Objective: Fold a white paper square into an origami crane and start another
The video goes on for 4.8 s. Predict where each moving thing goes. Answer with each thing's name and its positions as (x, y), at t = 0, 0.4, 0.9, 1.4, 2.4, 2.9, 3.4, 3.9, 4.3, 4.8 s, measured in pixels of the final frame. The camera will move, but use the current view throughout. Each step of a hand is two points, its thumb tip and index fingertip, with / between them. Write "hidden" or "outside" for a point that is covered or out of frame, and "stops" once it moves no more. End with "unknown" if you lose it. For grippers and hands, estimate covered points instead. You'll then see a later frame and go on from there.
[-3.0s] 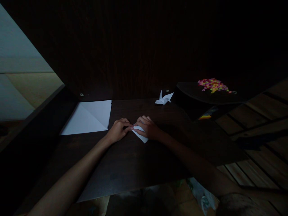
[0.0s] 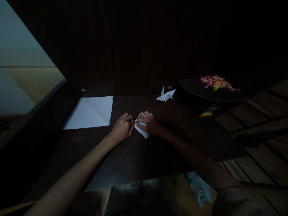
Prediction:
left hand: (134, 124)/(135, 127) (133, 130)/(135, 127) (130, 128)/(134, 123) (132, 130)/(133, 126) (139, 135)/(139, 125) (140, 134)/(140, 126) (144, 136)/(144, 126) (144, 129)/(145, 125) stops
right hand: (136, 125)/(137, 125) (136, 125)/(137, 125) (136, 125)/(137, 125) (136, 126)/(136, 124) (138, 126)/(135, 124) (145, 131)/(142, 121) (146, 132)/(142, 120) (147, 132)/(142, 122) stops

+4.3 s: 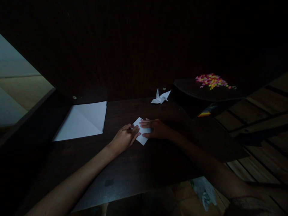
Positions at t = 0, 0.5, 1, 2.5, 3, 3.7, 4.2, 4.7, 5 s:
left hand: (140, 135)/(141, 130) (140, 134)/(141, 131) (143, 142)/(141, 130) (146, 147)/(145, 132) (146, 148)/(146, 134) (144, 144)/(142, 130) (145, 145)/(141, 129) (147, 147)/(141, 130) (147, 149)/(141, 130)
right hand: (143, 137)/(138, 128) (143, 137)/(138, 128) (143, 137)/(138, 128) (145, 137)/(137, 127) (144, 135)/(138, 126) (144, 135)/(137, 126) (145, 136)/(140, 129) (146, 135)/(142, 121) (146, 135)/(141, 125)

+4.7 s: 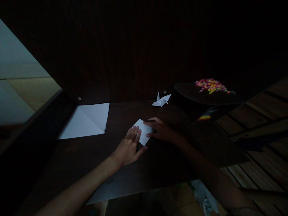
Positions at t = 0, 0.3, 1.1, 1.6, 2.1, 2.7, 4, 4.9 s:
left hand: (147, 148)/(142, 131) (147, 150)/(141, 131) (139, 141)/(142, 132) (141, 142)/(142, 132) (142, 146)/(143, 131) (142, 143)/(143, 133) (138, 137)/(141, 131) (136, 129)/(135, 126)
right hand: (146, 137)/(143, 123) (146, 136)/(142, 126) (147, 127)/(144, 128) (143, 142)/(142, 129) (144, 150)/(141, 128) (149, 137)/(143, 129) (143, 134)/(144, 120) (142, 129)/(145, 126)

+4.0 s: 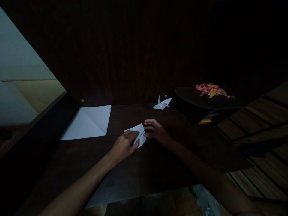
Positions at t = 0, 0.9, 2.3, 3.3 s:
folded white origami paper: (137, 134) (137, 136) (140, 141) (139, 135)
left hand: (139, 140)/(142, 134) (137, 131)/(136, 129) (141, 148)/(141, 129) (133, 134)/(137, 130)
right hand: (144, 136)/(145, 123) (143, 132)/(146, 129) (143, 135)/(137, 132) (146, 135)/(139, 124)

